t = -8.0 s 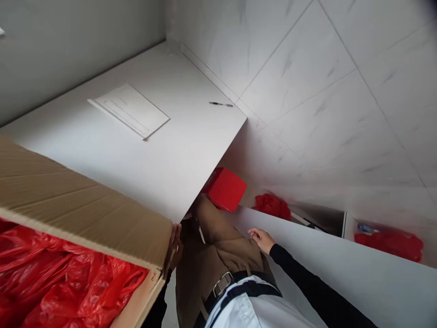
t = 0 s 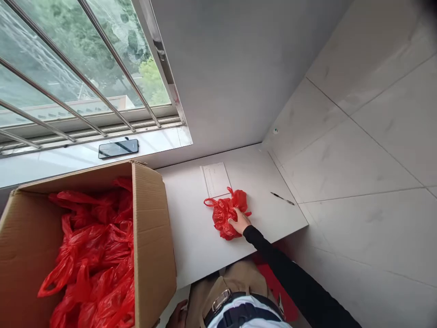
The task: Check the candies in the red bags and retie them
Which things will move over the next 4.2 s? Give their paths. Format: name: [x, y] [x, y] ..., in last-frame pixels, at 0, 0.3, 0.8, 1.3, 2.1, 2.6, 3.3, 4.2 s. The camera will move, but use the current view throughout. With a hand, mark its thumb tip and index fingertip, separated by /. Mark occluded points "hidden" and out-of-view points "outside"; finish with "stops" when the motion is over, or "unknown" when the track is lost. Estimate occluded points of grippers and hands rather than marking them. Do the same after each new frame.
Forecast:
red plastic candy bag: [238, 200] [239, 198] [252, 216] [247, 212] [234, 228] [232, 233] [231, 241] [232, 248]
red plastic candy bag: [227, 225] [230, 226] [231, 220] [227, 208] [230, 209] stops
red plastic candy bag: [220, 210] [221, 212] [221, 210] [214, 201] [217, 203] stops
left hand: [191, 305]/[192, 303] [209, 264]/[211, 258] [233, 237]/[237, 220] [227, 216]/[226, 206] [218, 234]/[216, 232] [222, 239]/[223, 238] [216, 244]/[217, 240] [214, 260]/[213, 254]
right hand: [230, 219]/[233, 209] [237, 210]/[238, 201] [257, 215]/[257, 214] [252, 208]/[253, 211] [255, 228]/[254, 226] [242, 235]/[241, 225] [248, 231]/[249, 238] [228, 252]/[220, 248]

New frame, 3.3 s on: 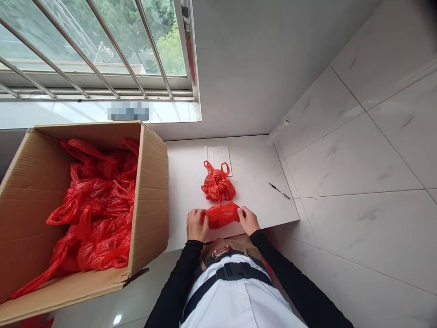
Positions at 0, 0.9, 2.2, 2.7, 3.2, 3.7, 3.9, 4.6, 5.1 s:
red plastic candy bag: [221, 215] [221, 221] [222, 225] [219, 227] [218, 225] [216, 227] [215, 226] [207, 233] [206, 235]
left hand: [207, 215]/[208, 212] [203, 226]/[203, 222] [202, 222]/[203, 222] [204, 227]/[199, 219] [197, 230]/[195, 219] [193, 237]/[189, 245] [197, 236]/[194, 242] [221, 233]/[224, 236] [210, 225]/[214, 221]
right hand: [239, 209]/[238, 216] [217, 224]/[211, 220] unknown

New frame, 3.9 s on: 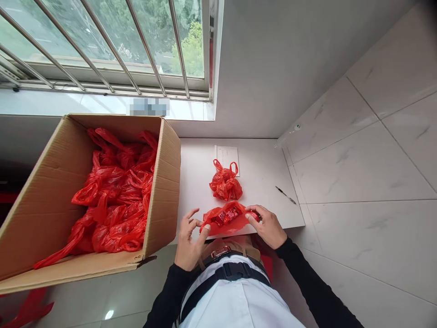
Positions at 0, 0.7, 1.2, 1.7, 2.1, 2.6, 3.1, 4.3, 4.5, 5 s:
red plastic candy bag: [225, 218] [218, 223] [215, 226] [212, 218] [211, 223] [211, 223] [214, 222] stops
left hand: [207, 225]/[204, 231] [231, 225]/[233, 228] [219, 217]/[223, 215] [213, 227]/[215, 224] [208, 227]/[216, 222] [204, 227]/[209, 220] [201, 227]/[205, 222] [201, 229]/[198, 233] [203, 227]/[201, 227] [212, 235]/[213, 227]
right hand: [249, 215]/[246, 212] [227, 223]/[223, 214] [230, 221]/[226, 220] [222, 217]/[214, 214] [219, 221]/[215, 223] [218, 214]/[212, 213] [232, 210]/[231, 213] [230, 207]/[230, 215] [232, 210]/[231, 215] [249, 207]/[243, 212]

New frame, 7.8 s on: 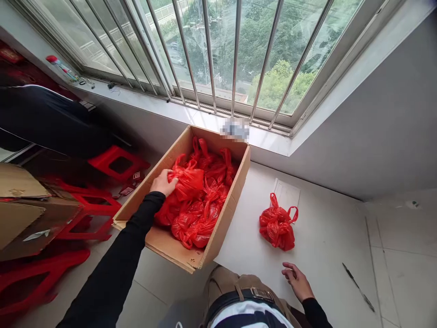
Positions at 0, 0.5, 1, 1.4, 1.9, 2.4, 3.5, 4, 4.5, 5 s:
red plastic candy bag: [283, 234] [283, 234] [283, 234] [283, 234] [283, 234] [283, 234] [283, 234] [283, 234] [276, 230] [277, 252]
knotted red plastic bag: [186, 181] [194, 188] [193, 186] [190, 162] [209, 156] stops
left hand: [181, 179]/[176, 174] [183, 214]/[180, 212] [190, 191]/[183, 185] [175, 156]/[172, 156] [212, 223]/[210, 215] unknown
right hand: [286, 269]/[283, 267] [283, 272]/[280, 271] [283, 273]/[280, 272] [286, 282]/[283, 281] unknown

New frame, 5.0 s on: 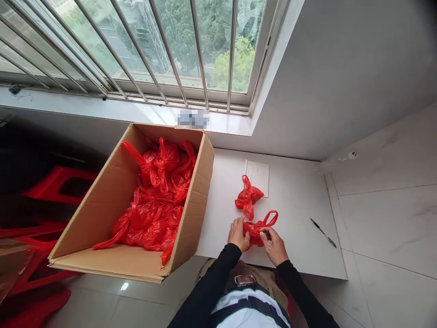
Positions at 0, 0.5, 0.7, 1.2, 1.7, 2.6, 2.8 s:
red plastic candy bag: [256, 232] [261, 238] [262, 238] [264, 233] [265, 234] [258, 236] [260, 235]
left hand: [250, 235]/[249, 218] [254, 236]/[252, 230] [252, 232]/[251, 231] [246, 223]/[246, 223] [246, 224]/[248, 222] [247, 225]/[243, 231] [247, 220]/[243, 233]
right hand: [264, 233]/[262, 233] [270, 235]/[271, 227] [274, 237]/[270, 230] [284, 234]/[281, 232] [293, 237]/[290, 230] [269, 234]/[266, 232] [257, 238]/[254, 235]

